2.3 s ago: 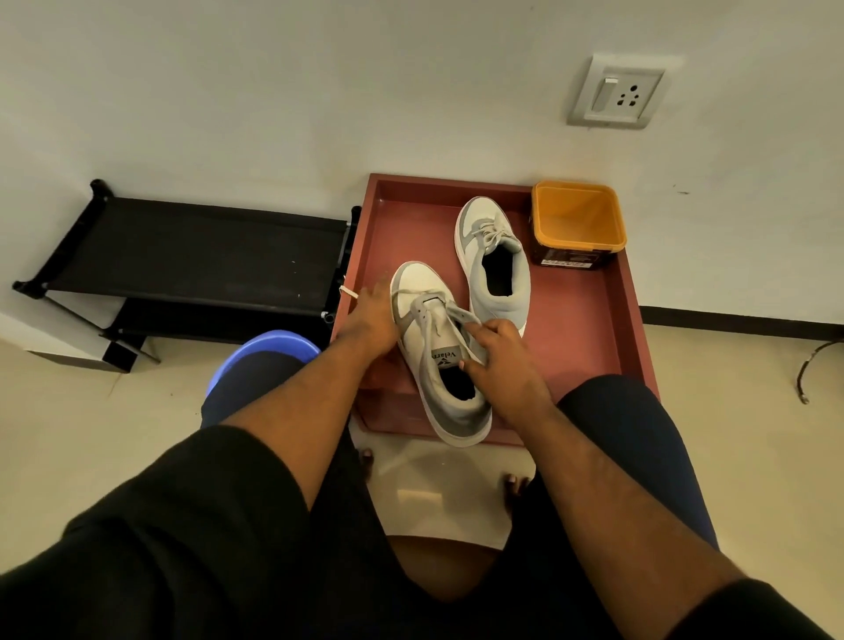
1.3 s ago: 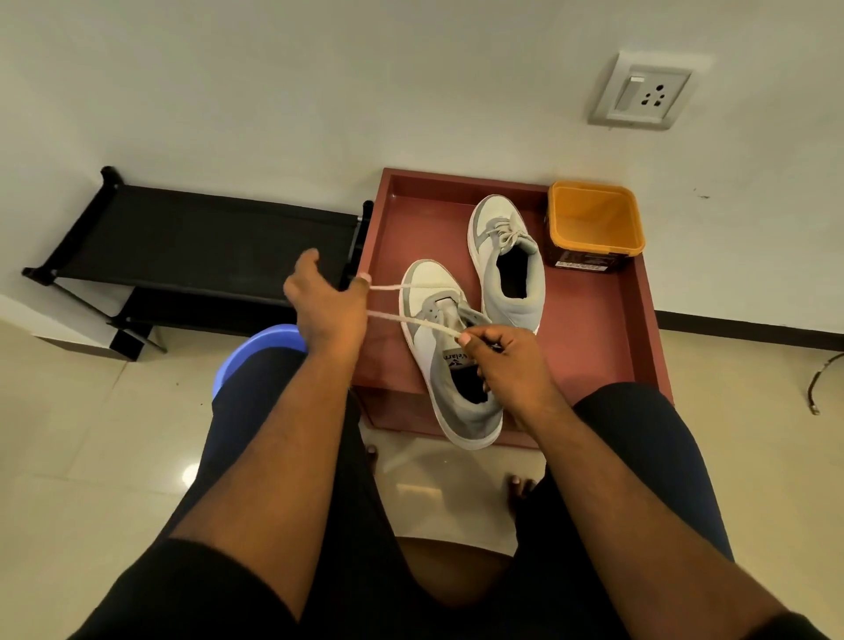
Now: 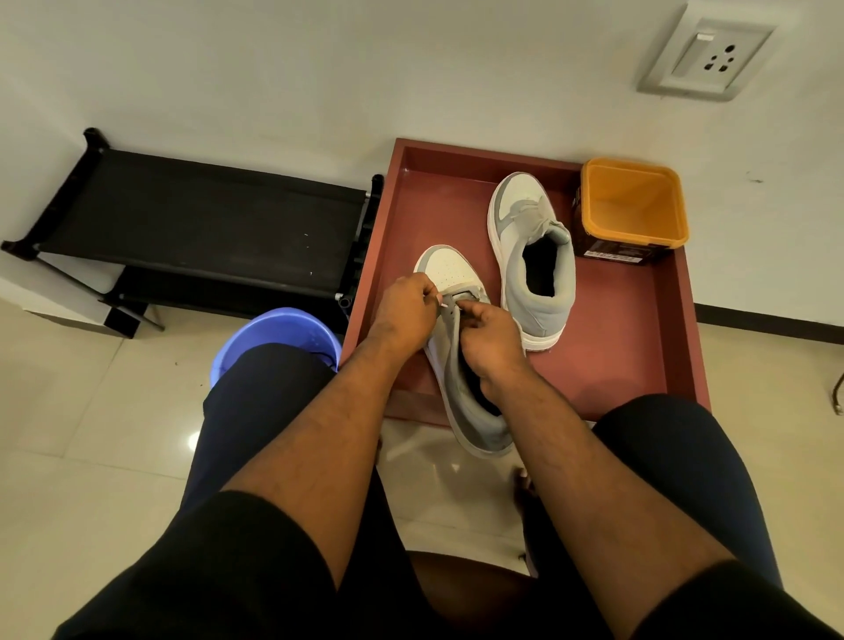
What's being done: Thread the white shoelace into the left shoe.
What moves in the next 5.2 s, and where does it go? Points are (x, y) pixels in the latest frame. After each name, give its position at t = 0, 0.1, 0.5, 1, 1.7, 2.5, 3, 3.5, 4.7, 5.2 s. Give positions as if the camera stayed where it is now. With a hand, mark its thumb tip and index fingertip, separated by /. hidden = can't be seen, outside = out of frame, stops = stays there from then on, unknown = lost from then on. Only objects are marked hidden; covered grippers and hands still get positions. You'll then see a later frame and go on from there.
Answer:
white and grey sneaker: (455, 351) (453, 350) (451, 349) (466, 353) (471, 352) (470, 315) (463, 326) (469, 352) (460, 361) (476, 376)
white shoelace: (444, 301) (446, 300) (436, 305) (453, 346) (450, 371) (446, 331) (446, 357) (478, 293) (457, 347) (491, 326)
left hand: (430, 293)/(435, 297) (436, 293)/(438, 299) (446, 305)/(427, 299) (438, 312)/(437, 338) (448, 416)/(444, 427) (436, 369)/(435, 388) (443, 408)/(440, 417) (465, 284)/(471, 272) (436, 326)/(435, 343) (502, 336)/(516, 290)
right hand: (453, 327)/(439, 308) (454, 325)/(438, 309) (458, 318)/(444, 317) (469, 441)/(462, 447) (483, 401)/(475, 386) (480, 370)/(476, 346) (480, 379)/(474, 362) (489, 329)/(493, 310) (460, 388)/(461, 383) (516, 334)/(505, 334)

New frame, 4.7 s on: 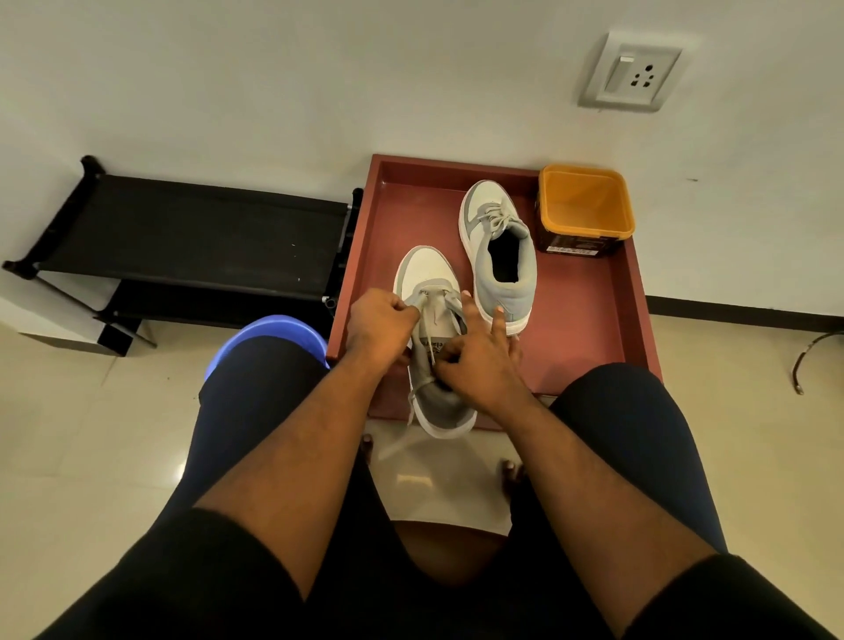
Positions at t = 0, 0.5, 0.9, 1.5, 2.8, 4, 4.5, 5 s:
white and grey sneaker: (434, 339) (448, 350) (448, 350) (448, 350) (449, 347) (448, 349) stops
white shoelace: (433, 330) (459, 306) (473, 292) (475, 296) (465, 306) (465, 306) (461, 307) (458, 307)
left hand: (412, 312)/(412, 326) (469, 313)/(479, 274) (461, 288)/(464, 246) (480, 307)/(487, 274) (456, 300)/(460, 305) (463, 296)/(458, 322) (460, 303)/(456, 321) (448, 305)/(452, 301)
right hand: (437, 366)/(438, 363) (481, 311)/(472, 312) (501, 296)/(502, 290) (484, 294)/(486, 284) (469, 309)/(460, 310) (465, 311)/(462, 308) (461, 309)/(459, 310) (466, 309)/(464, 303)

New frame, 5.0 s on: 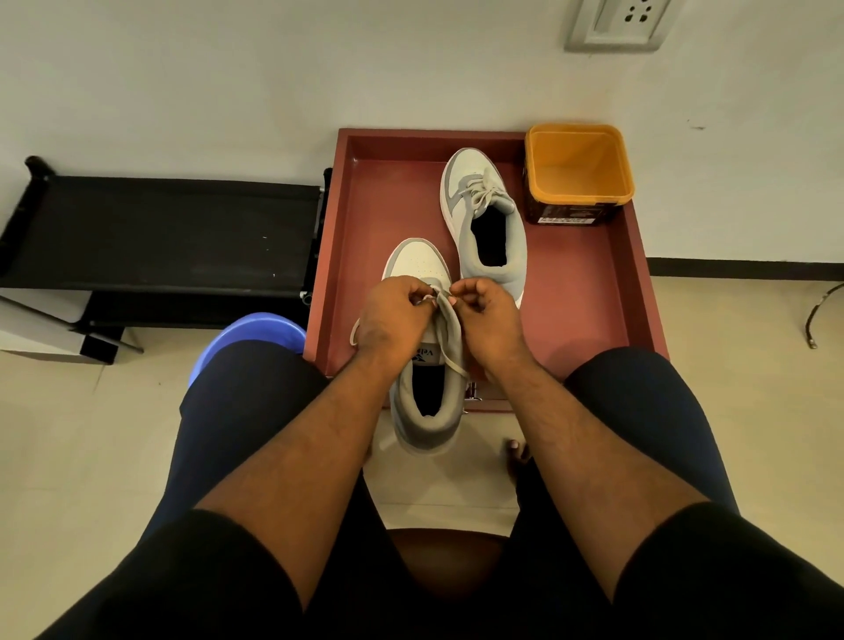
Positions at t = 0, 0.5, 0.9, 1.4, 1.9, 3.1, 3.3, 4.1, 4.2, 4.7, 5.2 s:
white shoelace: (442, 297) (441, 297) (439, 297) (448, 292) (439, 300) (445, 294) (435, 321) (434, 304) (436, 306) (439, 299) (417, 290)
left hand: (431, 296)/(435, 290) (436, 306)/(441, 310) (437, 306)/(438, 303) (438, 298)/(432, 301) (420, 312)/(401, 293) (393, 299)/(395, 290) (417, 325)/(427, 316) (390, 320)/(379, 334) (392, 321)/(383, 331) (422, 324)/(418, 337) (408, 303)/(418, 309)
right hand: (450, 298)/(448, 292) (451, 296)/(447, 294) (447, 298)/(438, 297) (472, 272)/(465, 275) (469, 281)/(467, 254) (461, 347)/(469, 327) (443, 322)/(427, 307) (492, 289)/(494, 279) (478, 308)/(480, 268) (413, 346)/(405, 308) (423, 285)/(417, 286)

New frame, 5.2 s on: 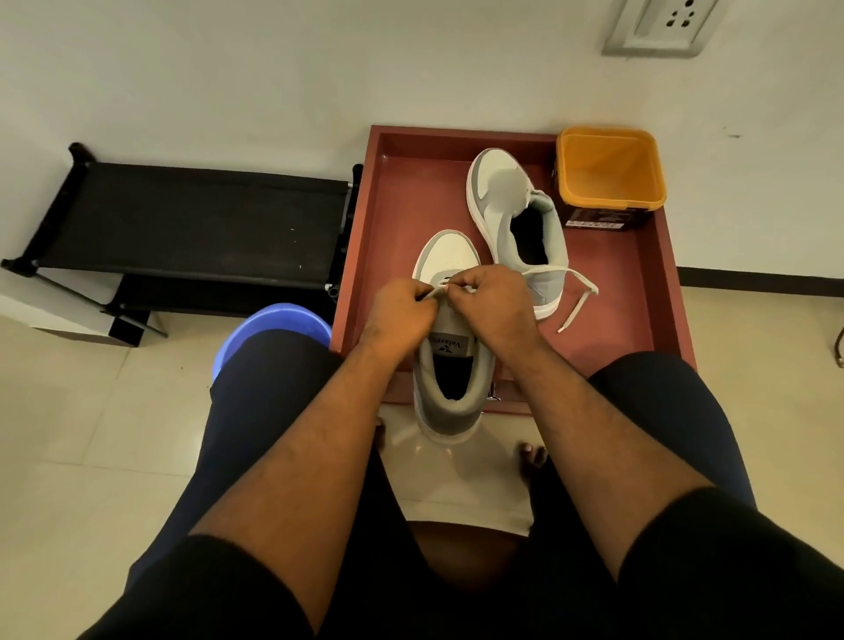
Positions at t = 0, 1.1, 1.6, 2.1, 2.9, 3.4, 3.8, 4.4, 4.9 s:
white shoelace: (444, 286) (435, 293) (460, 293) (444, 295) (431, 295) (426, 295) (452, 291) (476, 287) (472, 288)
left hand: (435, 298)/(445, 304) (370, 267)/(376, 257) (428, 298)/(430, 293) (399, 273)/(397, 238) (435, 260)/(438, 242) (441, 254)/(435, 234) (436, 248)/(422, 239) (470, 296)/(470, 262) (463, 290)/(461, 270)
right hand: (451, 281)/(444, 282) (453, 291)/(452, 290) (502, 310)/(487, 276) (474, 298)/(476, 301) (473, 284)/(469, 285) (417, 314)/(436, 300) (468, 289)/(464, 286) (483, 283)/(482, 273) (481, 278)/(494, 267)

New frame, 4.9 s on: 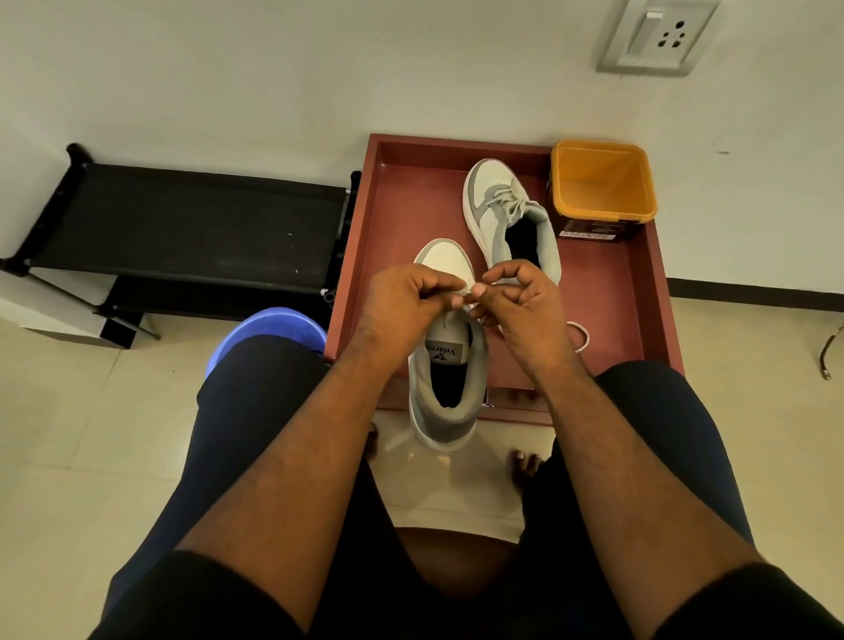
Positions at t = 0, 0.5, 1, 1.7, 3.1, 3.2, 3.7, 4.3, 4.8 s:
white shoelace: (467, 296) (456, 297) (461, 301) (454, 298) (468, 302) (465, 302) (463, 297) (467, 295) (471, 333)
left hand: (457, 298)/(456, 278) (441, 294)/(449, 298) (452, 303)/(459, 309) (453, 306)/(458, 314) (451, 311)/(456, 286) (448, 309)/(455, 285) (441, 297)/(441, 277) (428, 285)/(431, 259) (487, 396)/(495, 391)
right hand: (475, 286)/(488, 276) (473, 308)/(462, 300) (467, 309)/(460, 303) (465, 305)/(460, 308) (480, 302)/(479, 288) (473, 313)/(466, 316) (473, 328)/(466, 312) (503, 285)/(501, 257) (483, 324)/(482, 306)

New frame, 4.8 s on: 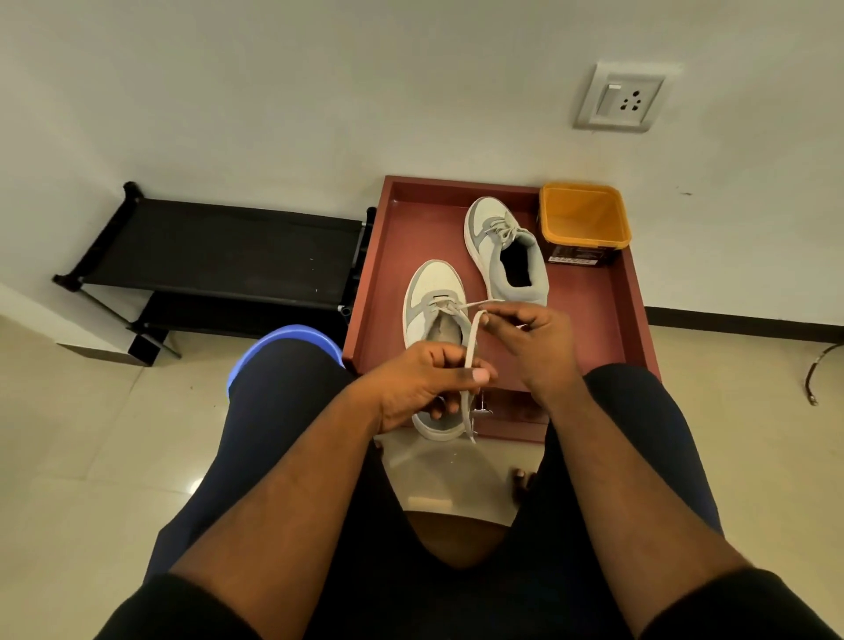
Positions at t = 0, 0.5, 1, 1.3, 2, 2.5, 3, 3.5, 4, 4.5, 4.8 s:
white shoelace: (471, 323) (443, 318) (438, 312) (442, 307) (443, 315) (443, 314) (443, 317) (446, 312) (442, 311) (451, 313) (452, 305)
left hand: (484, 373)/(491, 373) (445, 352)/(446, 359) (436, 304)/(430, 325) (435, 314)/(437, 313) (427, 320)/(441, 320) (427, 317)/(441, 316) (420, 315)/(427, 313) (396, 287)/(394, 261) (365, 283)/(362, 278) (424, 318)/(431, 313) (438, 291)/(432, 303)
right hand: (481, 318)/(480, 302) (442, 354)/(441, 327) (444, 319)/(441, 313) (449, 309)/(450, 314) (448, 318)/(449, 318) (446, 317)/(450, 318) (445, 321)/(447, 314) (455, 330)/(472, 290) (469, 329)/(477, 322) (483, 316)/(479, 321) (465, 318)/(473, 318)

